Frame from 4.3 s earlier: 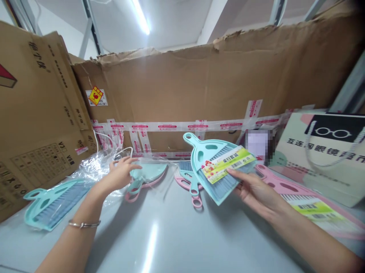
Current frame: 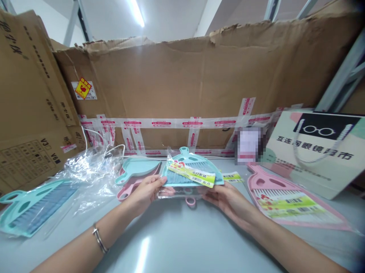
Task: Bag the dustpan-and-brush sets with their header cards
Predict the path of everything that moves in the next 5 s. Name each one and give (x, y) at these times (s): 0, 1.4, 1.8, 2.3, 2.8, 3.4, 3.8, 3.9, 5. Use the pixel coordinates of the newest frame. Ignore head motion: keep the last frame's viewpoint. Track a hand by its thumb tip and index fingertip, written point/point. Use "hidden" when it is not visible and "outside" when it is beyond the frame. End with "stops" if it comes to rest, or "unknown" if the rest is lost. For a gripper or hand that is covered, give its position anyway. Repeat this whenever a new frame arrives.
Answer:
left hand: (170, 178)/(168, 182) (169, 179)/(169, 183) (170, 179)/(168, 182) (169, 174)/(168, 177) (170, 174)/(170, 176) (171, 174)/(168, 180) (171, 174)/(168, 182) (171, 174)/(168, 182) (160, 200)/(173, 174)
right hand: (207, 189)/(204, 181) (211, 189)/(211, 187) (210, 188)/(211, 188) (210, 184)/(209, 184) (214, 189)/(213, 185) (214, 186)/(216, 189) (213, 185)/(215, 187) stops

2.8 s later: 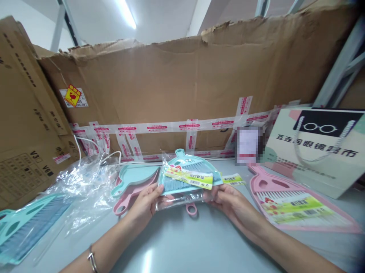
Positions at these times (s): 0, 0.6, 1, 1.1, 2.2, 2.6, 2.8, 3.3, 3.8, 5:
teal dustpan-and-brush set with header card: (188, 174) (189, 173) (190, 173) (190, 174) (185, 181) (183, 183) (182, 181) (182, 190) stops
clear plastic bag: (187, 179) (188, 178) (188, 180) (188, 180) (184, 187) (183, 184) (182, 183) (182, 191) stops
left hand: (168, 185)/(168, 186) (168, 185)/(166, 191) (168, 185)/(166, 194) (169, 186)/(166, 193) (159, 213)/(172, 184) (164, 195)/(174, 188) (165, 198)/(176, 194) (168, 206)/(178, 206) (168, 206)/(177, 206) (172, 216)/(184, 215)
right hand: (216, 200)/(215, 195) (216, 196)/(218, 199) (215, 195)/(217, 198) (215, 195)/(217, 198) (214, 196)/(216, 196) (214, 196)/(216, 197) (215, 195)/(217, 197) (217, 192)/(218, 196) (215, 191)/(214, 191) (198, 188)/(205, 178)

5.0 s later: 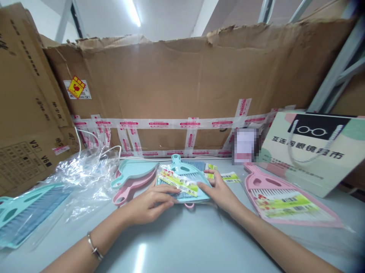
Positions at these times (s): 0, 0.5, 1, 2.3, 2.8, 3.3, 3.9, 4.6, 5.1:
teal dustpan-and-brush set with header card: (182, 182) (184, 181) (179, 179) (267, 178) (275, 184) (288, 196) stops
clear plastic bag: (182, 184) (184, 183) (179, 180) (267, 180) (275, 187) (289, 198) stops
teal dustpan: (135, 170) (135, 170) (135, 170) (135, 170) (139, 169) (152, 179) (177, 198) (145, 163) (158, 190)
teal hand brush: (198, 166) (198, 166) (198, 166) (198, 166) (198, 166) (198, 166) (198, 166) (191, 162) (174, 188)
left hand: (171, 205)/(182, 205) (172, 208)/(184, 207) (167, 191)/(174, 196) (159, 175)/(161, 165) (133, 178)/(135, 182) (119, 165)/(128, 173) (159, 173)/(162, 167) (130, 154)/(132, 150) (153, 167)/(158, 164)
right hand: (196, 181)/(203, 173) (194, 185)/(201, 171) (202, 210)/(195, 172) (292, 184)/(292, 174) unknown

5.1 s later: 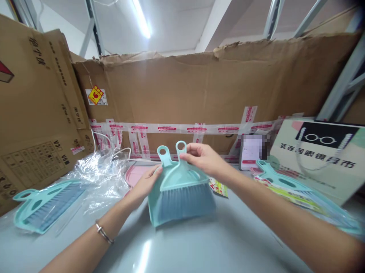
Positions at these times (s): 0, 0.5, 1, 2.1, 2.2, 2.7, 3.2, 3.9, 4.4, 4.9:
teal dustpan: (167, 190) (182, 199) (182, 201) (177, 192) (177, 189) (177, 180) (179, 178) (223, 166) (214, 177) (204, 199)
teal hand brush: (184, 186) (184, 197) (183, 197) (180, 190) (178, 187) (176, 175) (177, 172) (221, 161) (209, 171) (197, 195)
yellow-green header card: (218, 187) (218, 187) (218, 187) (219, 176) (218, 167) (185, 189) (180, 184) (226, 166) (218, 179) (207, 199)
clear plastic bag: hidden hidden hidden hidden hidden hidden hidden (111, 171) (121, 162) (148, 174)
left hand: (164, 167)/(168, 165) (178, 181)/(181, 176) (177, 182)/(180, 178) (173, 178)/(174, 173) (172, 178)/(173, 176) (167, 167)/(176, 172) (178, 182)/(177, 173) (145, 174)/(140, 163) (134, 161)/(131, 153) (157, 183)/(168, 168)
right hand: (178, 154)/(184, 157) (177, 163)/(182, 158) (176, 171)/(177, 173) (216, 170)/(217, 166) (215, 161)/(215, 159) (185, 180)/(190, 179) (193, 182)/(196, 179) (225, 172)/(227, 162) (219, 179)/(218, 168) (210, 191)/(207, 186)

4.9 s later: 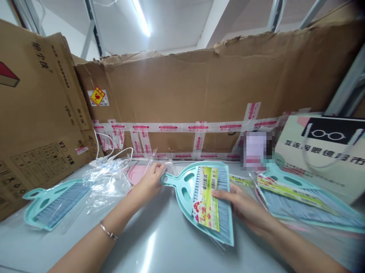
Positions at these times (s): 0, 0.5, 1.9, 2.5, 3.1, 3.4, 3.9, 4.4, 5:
teal dustpan: (204, 197) (224, 180) (200, 191) (209, 180) (198, 185) (198, 185) (201, 183) (206, 199) (192, 181)
teal hand brush: (198, 193) (217, 175) (197, 185) (206, 175) (197, 181) (196, 180) (200, 179) (206, 195) (194, 179)
yellow-green header card: (208, 198) (229, 181) (202, 191) (212, 182) (198, 183) (200, 192) (202, 187) (198, 189) (181, 173)
clear plastic bag: (149, 173) (163, 177) (175, 165) (184, 156) (192, 167) (193, 165) (196, 172) (201, 183) (192, 176)
left hand: (159, 182)/(169, 167) (157, 182)/(168, 172) (182, 186)/(186, 181) (177, 174)/(169, 165) (190, 190)/(186, 178) (176, 172)/(183, 175) (179, 177)/(179, 186) (186, 188)/(183, 184) (175, 178)/(172, 174)
right hand: (211, 190)/(208, 185) (230, 175)/(226, 169) (204, 190)/(203, 187) (213, 184)/(213, 179) (213, 182)/(211, 177) (211, 187)/(210, 182) (213, 184)/(212, 181) (212, 183)/(211, 177) (215, 183)/(205, 176)

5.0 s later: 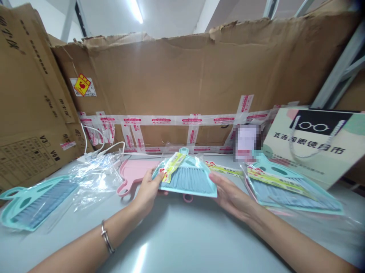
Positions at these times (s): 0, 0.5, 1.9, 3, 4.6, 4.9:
teal dustpan: (185, 174) (183, 168) (189, 172) (190, 156) (280, 180) (281, 179)
teal hand brush: (186, 172) (185, 166) (190, 171) (191, 155) (280, 179) (281, 177)
yellow-green header card: (173, 166) (173, 165) (181, 170) (183, 153) (265, 173) (267, 174)
clear plastic bag: (184, 168) (183, 168) (188, 175) (190, 160) (280, 183) (281, 181)
left hand: (167, 172)/(164, 168) (167, 169)/(163, 175) (179, 186)/(173, 197) (168, 172)/(162, 171) (130, 142)/(134, 142) (139, 180)/(139, 182)
right hand: (207, 175)/(197, 168) (202, 176)/(203, 179) (190, 203)/(190, 197) (214, 175)/(218, 181) (293, 175)/(303, 163) (292, 164)/(303, 152)

